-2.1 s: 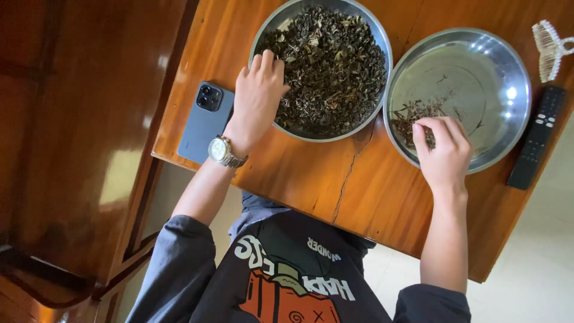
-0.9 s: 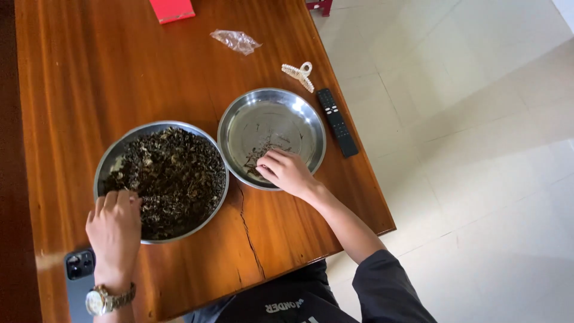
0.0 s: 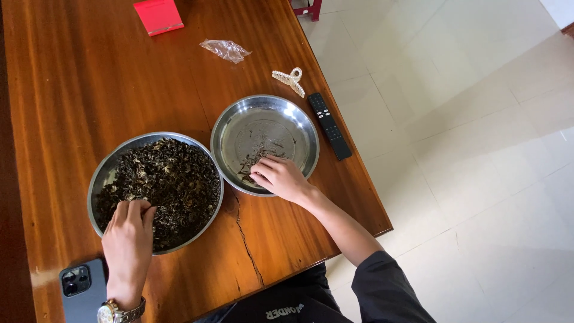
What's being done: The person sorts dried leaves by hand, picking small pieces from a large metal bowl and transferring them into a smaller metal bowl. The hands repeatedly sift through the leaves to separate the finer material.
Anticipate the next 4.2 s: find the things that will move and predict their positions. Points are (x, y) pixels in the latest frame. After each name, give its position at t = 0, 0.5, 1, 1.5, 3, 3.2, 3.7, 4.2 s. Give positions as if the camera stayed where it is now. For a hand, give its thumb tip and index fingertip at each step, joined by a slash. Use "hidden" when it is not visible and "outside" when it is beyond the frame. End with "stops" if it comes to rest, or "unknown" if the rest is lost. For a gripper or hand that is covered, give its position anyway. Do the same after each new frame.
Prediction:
left hand: (154, 208)/(146, 209) (167, 219)/(166, 214) (146, 210)/(142, 209) (122, 205)/(117, 199) (202, 206)/(199, 209) (193, 210)/(189, 212) (165, 211)/(157, 218) (164, 211)/(157, 218)
right hand: (254, 173)/(253, 173) (245, 176)/(247, 176) (247, 175)/(250, 176) (249, 174)/(251, 175) (210, 199)/(214, 197) (229, 178)/(235, 181) (180, 178)/(176, 177) (178, 175)/(170, 175)

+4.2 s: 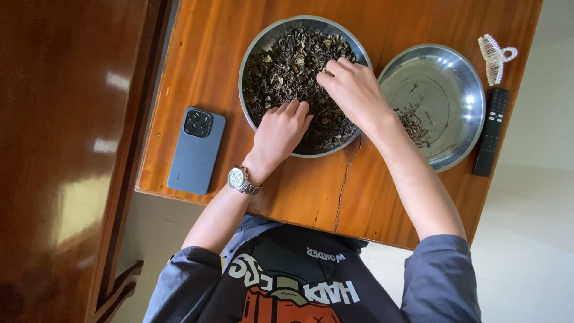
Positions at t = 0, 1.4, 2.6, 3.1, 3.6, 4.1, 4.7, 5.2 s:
right hand: (335, 86)/(329, 81) (328, 110)/(326, 106) (318, 119)/(317, 112) (322, 115)/(320, 112) (324, 110)/(318, 112) (328, 109)/(326, 106) (344, 112)/(344, 115) (420, 136)/(421, 132)

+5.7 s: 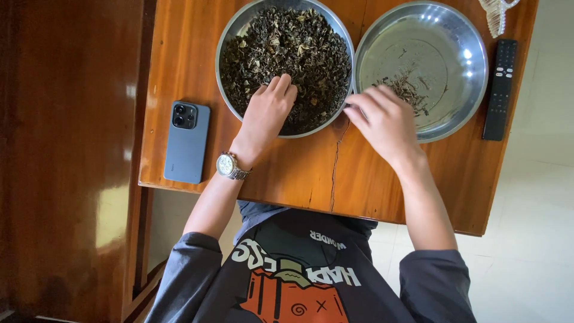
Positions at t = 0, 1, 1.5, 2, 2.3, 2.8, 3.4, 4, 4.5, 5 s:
dried leaf stem piece: hidden hidden (267, 94) (291, 100) (291, 99) hidden hidden hidden hidden hidden
left hand: (291, 97)/(288, 99) (290, 96)/(279, 94) (276, 90)/(275, 93) (282, 97)/(283, 97) (285, 99)/(285, 98) (278, 103)/(287, 104) (290, 98)/(287, 99) (296, 125)/(294, 120) (296, 106)/(291, 103) (280, 90)/(287, 88)
right hand: (349, 107)/(348, 102) (321, 88)/(324, 90) (311, 96)/(314, 100) (299, 98)/(297, 98) (297, 97)/(296, 97) (408, 99)/(413, 103) (378, 108)/(382, 110) (296, 121)/(303, 120) (330, 113)/(330, 113) (394, 108)/(399, 108)

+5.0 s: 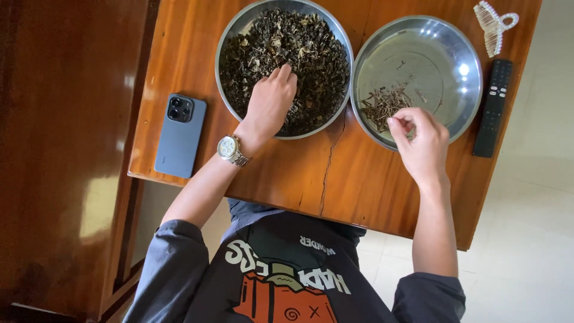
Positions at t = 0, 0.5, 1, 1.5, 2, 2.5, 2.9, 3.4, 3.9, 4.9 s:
left hand: (281, 91)/(288, 90) (286, 109)/(285, 110) (286, 113)/(282, 114) (257, 82)/(257, 84) (247, 48)/(257, 45) (254, 42)/(254, 46) (254, 43)/(260, 49) (274, 55)/(258, 52) (267, 48)/(264, 52) (274, 108)/(272, 108)
right hand: (392, 118)/(397, 118) (317, 112)/(319, 111) (297, 111)/(301, 111) (335, 104)/(336, 109) (401, 103)/(405, 120) (393, 105)/(396, 114) (391, 110)/(394, 121) (392, 111)/(394, 121) (393, 110)/(395, 121) (294, 103)/(293, 102)

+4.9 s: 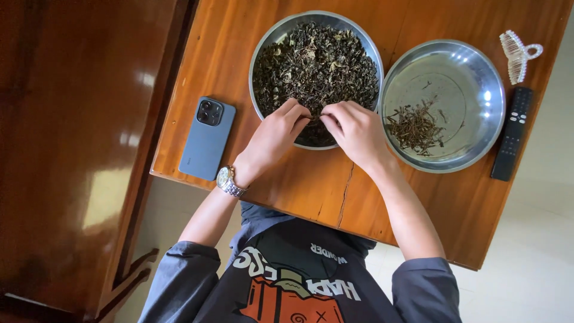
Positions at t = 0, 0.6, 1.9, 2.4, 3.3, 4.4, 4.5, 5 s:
left hand: (307, 118)/(305, 118) (297, 116)/(295, 96) (279, 58)/(287, 44) (299, 64)/(297, 62) (350, 116)/(345, 113) (288, 51)/(301, 48) (285, 50)/(297, 52) (333, 133)/(336, 131)
right hand: (325, 115)/(325, 113) (317, 127)/(320, 122) (312, 114)/(321, 119) (361, 116)/(363, 120) (347, 113)/(352, 116) (427, 130)/(427, 131) (425, 131)/(426, 132) (343, 131)/(345, 129)

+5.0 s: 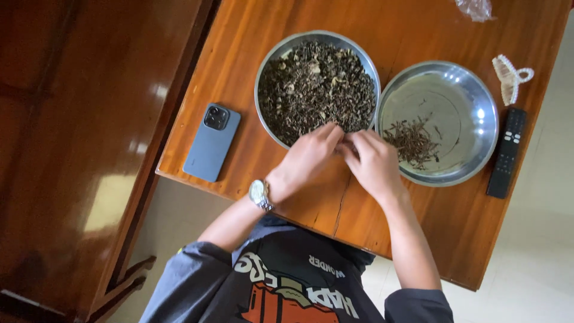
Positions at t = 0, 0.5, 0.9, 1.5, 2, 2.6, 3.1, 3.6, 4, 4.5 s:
left hand: (332, 145)/(335, 143) (313, 99)/(312, 86) (313, 89)/(308, 88) (314, 89)/(315, 89) (319, 115)/(332, 88) (321, 69)/(327, 58) (290, 90)/(307, 89) (302, 88)/(306, 94) (310, 113)/(307, 111) (305, 118)/(302, 117)
right hand: (342, 144)/(344, 142) (418, 134)/(421, 135) (420, 138)/(424, 136) (415, 141)/(417, 142) (417, 142)/(419, 144) (416, 141)/(418, 144) (415, 142)/(417, 144) (415, 141)/(417, 143) (359, 128)/(364, 124) (313, 117)/(314, 117)

